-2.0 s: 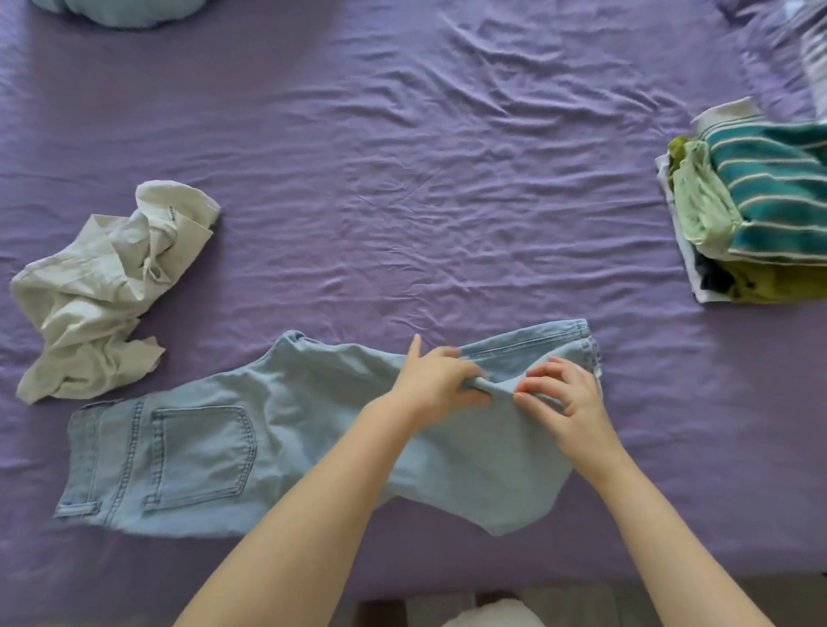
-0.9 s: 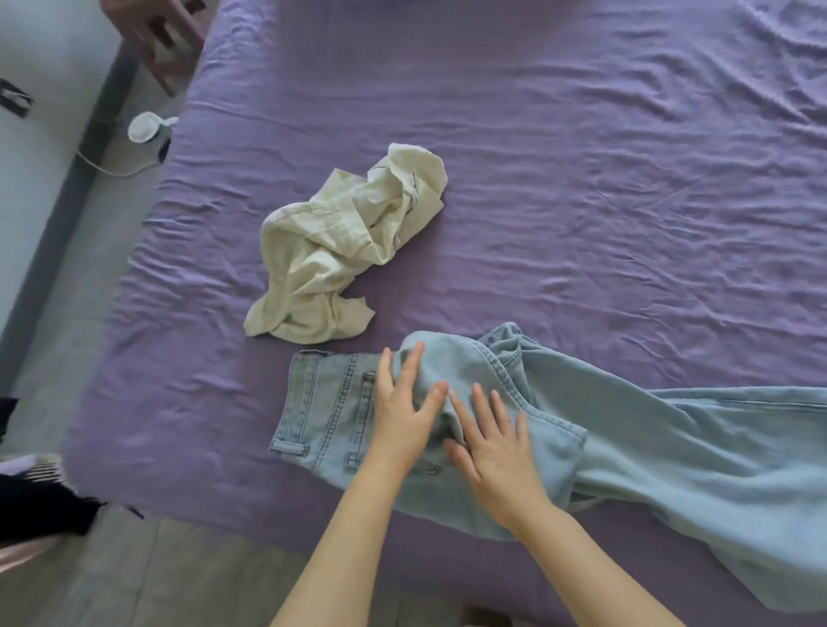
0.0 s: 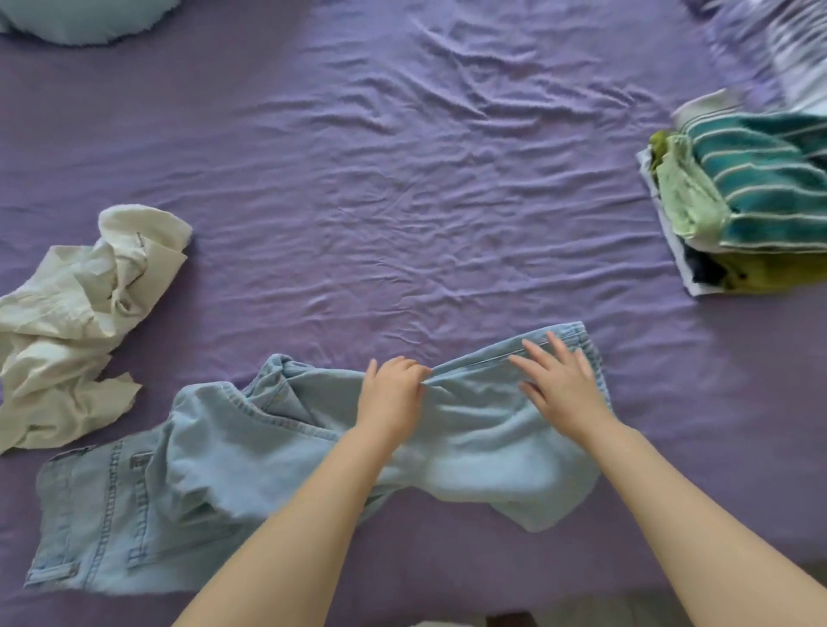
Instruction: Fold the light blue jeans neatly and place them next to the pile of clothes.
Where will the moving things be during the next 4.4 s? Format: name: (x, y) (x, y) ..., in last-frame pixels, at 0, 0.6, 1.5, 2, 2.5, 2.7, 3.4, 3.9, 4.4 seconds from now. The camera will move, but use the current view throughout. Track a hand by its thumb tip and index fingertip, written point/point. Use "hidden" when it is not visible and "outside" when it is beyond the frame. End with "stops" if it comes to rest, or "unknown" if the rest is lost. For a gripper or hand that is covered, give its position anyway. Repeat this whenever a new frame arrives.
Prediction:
light blue jeans: (317, 446) (394, 429) (463, 406) (487, 403) (405, 424) (399, 440) (400, 443) (385, 423) (371, 432)
left hand: (419, 380)/(429, 365) (443, 356)/(434, 353) (574, 311)/(567, 295) (558, 248)/(547, 244) (516, 405)/(503, 363) (500, 434)/(472, 383) (406, 371)/(416, 346) (289, 325)/(294, 327) (236, 351)/(241, 347)
right hand: (519, 377)/(509, 349) (558, 334)/(565, 335) (587, 351)/(587, 323) (625, 401)/(631, 374) (644, 430)/(653, 395) (656, 443)/(666, 408) (439, 365)/(429, 335) (428, 315)/(422, 311) (328, 373)/(338, 337)

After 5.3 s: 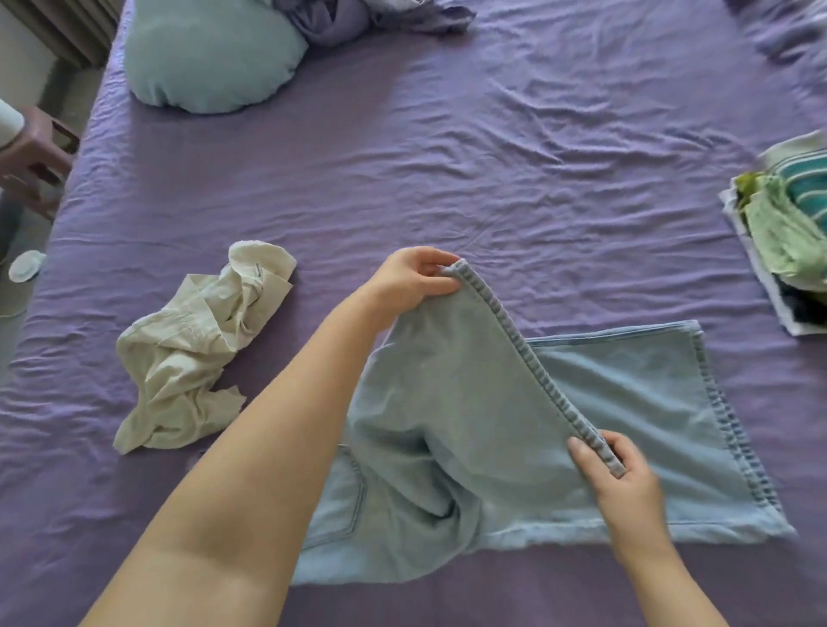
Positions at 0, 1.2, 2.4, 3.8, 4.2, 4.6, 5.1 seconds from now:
light blue jeans: (485, 440) (611, 446) (504, 457) (420, 449) (420, 452) (399, 464) (552, 448)
left hand: (456, 287)/(460, 266) (704, 336)/(664, 341) (473, 396)/(464, 357) (246, 487)/(182, 473) (222, 485)/(225, 485) (227, 440)/(260, 408) (418, 448)/(403, 417)
right hand: (567, 443)/(575, 444) (751, 501)/(753, 515) (525, 422)/(516, 378) (326, 499)/(324, 449) (310, 501)/(324, 455) (258, 447)/(269, 427) (496, 465)/(494, 430)

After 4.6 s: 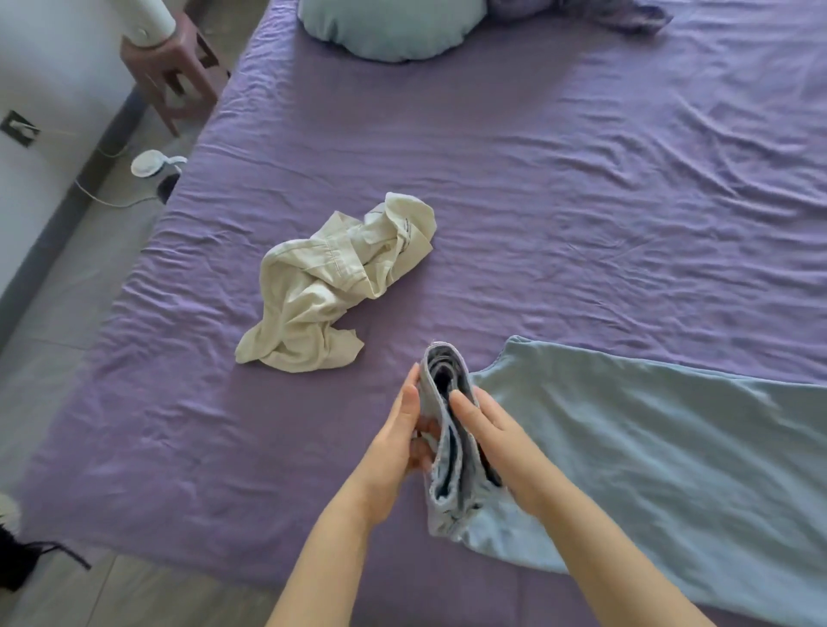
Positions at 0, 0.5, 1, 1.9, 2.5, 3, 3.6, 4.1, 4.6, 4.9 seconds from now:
light blue jeans: (594, 459) (727, 494) (722, 490) (757, 497) outside outside outside outside outside outside
left hand: (418, 383)/(434, 360) (554, 446)/(538, 411) (558, 484)/(540, 428) (580, 438)/(566, 419) outside (792, 518)/(788, 448) (769, 482)/(748, 481) outside outside outside
right hand: (443, 399)/(435, 382) (636, 488)/(639, 452) (630, 490)/(681, 442) (657, 486)/(680, 443) outside outside outside outside outside outside

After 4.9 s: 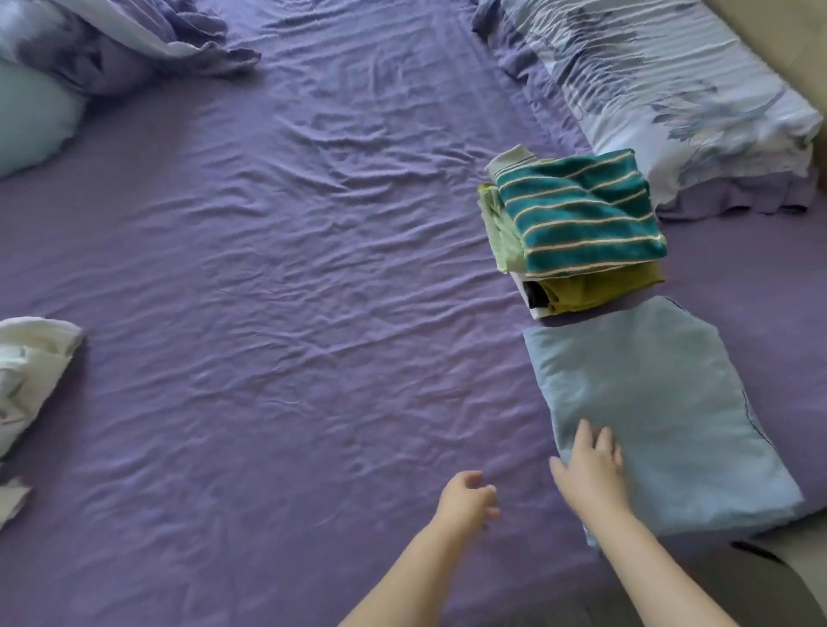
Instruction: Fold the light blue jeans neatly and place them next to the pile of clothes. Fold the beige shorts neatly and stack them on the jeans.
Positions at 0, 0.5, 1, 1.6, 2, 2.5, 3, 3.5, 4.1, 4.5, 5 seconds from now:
beige shorts: (26, 381) (26, 381) (33, 418) (67, 415) outside outside outside (57, 322) (148, 411) (129, 419) (208, 348)
left hand: (492, 496)/(483, 478) (208, 517)/(214, 505) outside outside outside unknown
right hand: (552, 453)/(587, 417) (248, 478)/(259, 446) outside outside outside outside unknown

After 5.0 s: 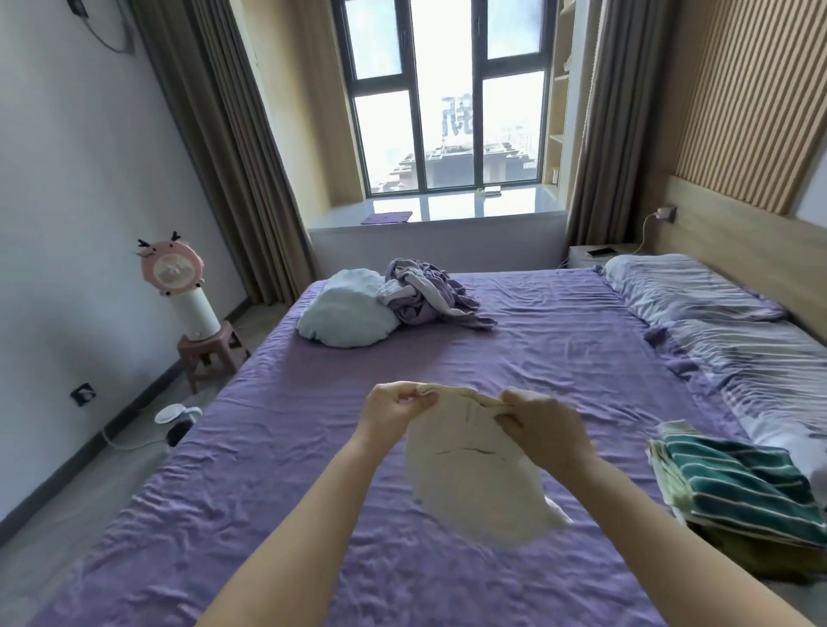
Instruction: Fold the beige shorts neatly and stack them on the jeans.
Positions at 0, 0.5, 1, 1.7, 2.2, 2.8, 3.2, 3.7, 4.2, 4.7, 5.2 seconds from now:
beige shorts: (476, 465) (485, 564) outside outside outside outside outside outside (484, 558) (486, 588) (495, 603)
left hand: (437, 395)/(439, 395) (453, 595)/(430, 606) outside/(457, 616) (417, 518)/(414, 520) (525, 511)/(525, 483) (464, 527)/(468, 507) outside/(455, 592) outside (432, 535)/(440, 538) (438, 514)/(425, 525) (442, 522)/(404, 515)
right hand: (500, 406)/(511, 409) (497, 616)/(510, 624) outside/(504, 609) (508, 564)/(513, 536) (541, 537)/(533, 525) (550, 534)/(562, 515) outside outside (499, 567)/(500, 531) (475, 530)/(496, 508) (493, 537)/(552, 541)

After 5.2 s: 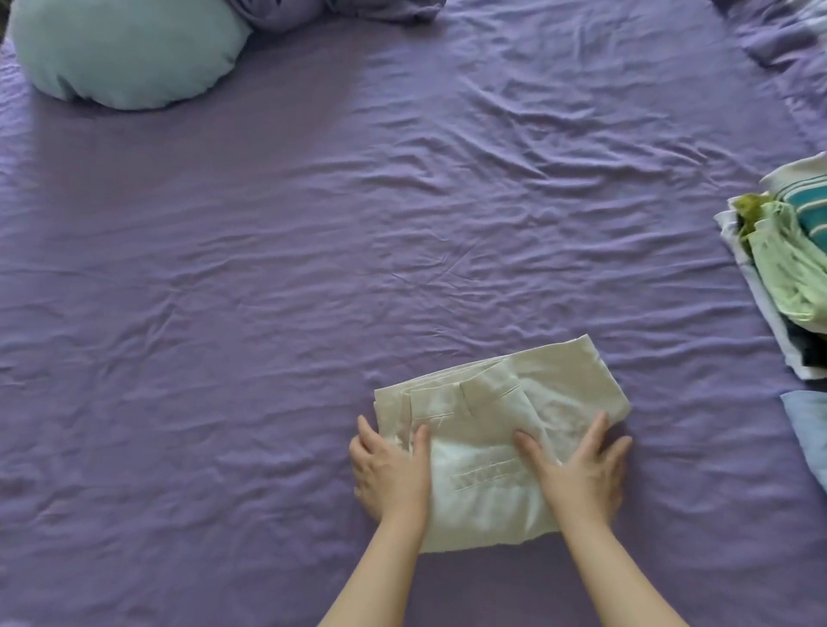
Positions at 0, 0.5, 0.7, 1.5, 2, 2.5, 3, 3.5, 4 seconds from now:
beige shorts: (491, 442) (488, 451) (500, 462) outside outside (806, 502) stops
pile of folded clothes with striped top: (782, 259) (782, 259) (782, 259) (782, 259) (782, 259) (782, 259) (805, 288) (795, 293) outside
left hand: (425, 422)/(357, 418) (425, 416)/(402, 433) (445, 421)/(431, 436) outside outside outside outside/(763, 227) outside/(783, 273) outside
right hand: (517, 434)/(605, 410) (518, 441)/(585, 434) (554, 454)/(597, 437) outside outside outside outside outside outside

